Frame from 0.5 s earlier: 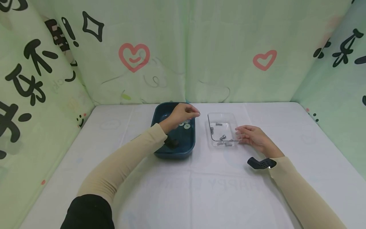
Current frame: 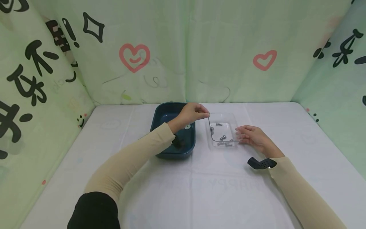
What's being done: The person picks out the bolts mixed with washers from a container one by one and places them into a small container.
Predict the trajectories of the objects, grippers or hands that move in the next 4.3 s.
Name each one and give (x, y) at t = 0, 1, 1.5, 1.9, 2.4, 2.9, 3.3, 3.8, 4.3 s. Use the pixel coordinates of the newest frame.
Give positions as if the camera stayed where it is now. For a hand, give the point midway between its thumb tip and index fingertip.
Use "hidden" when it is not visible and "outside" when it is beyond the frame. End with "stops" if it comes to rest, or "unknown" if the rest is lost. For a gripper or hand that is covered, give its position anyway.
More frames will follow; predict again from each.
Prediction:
small silver bolt: (208, 116) (219, 116) (221, 118) (222, 120) (221, 121) (221, 129) stops
left hand: (213, 115) (224, 115) (226, 117) (226, 119) (226, 120) (225, 119) (225, 116) (223, 113) (218, 113)

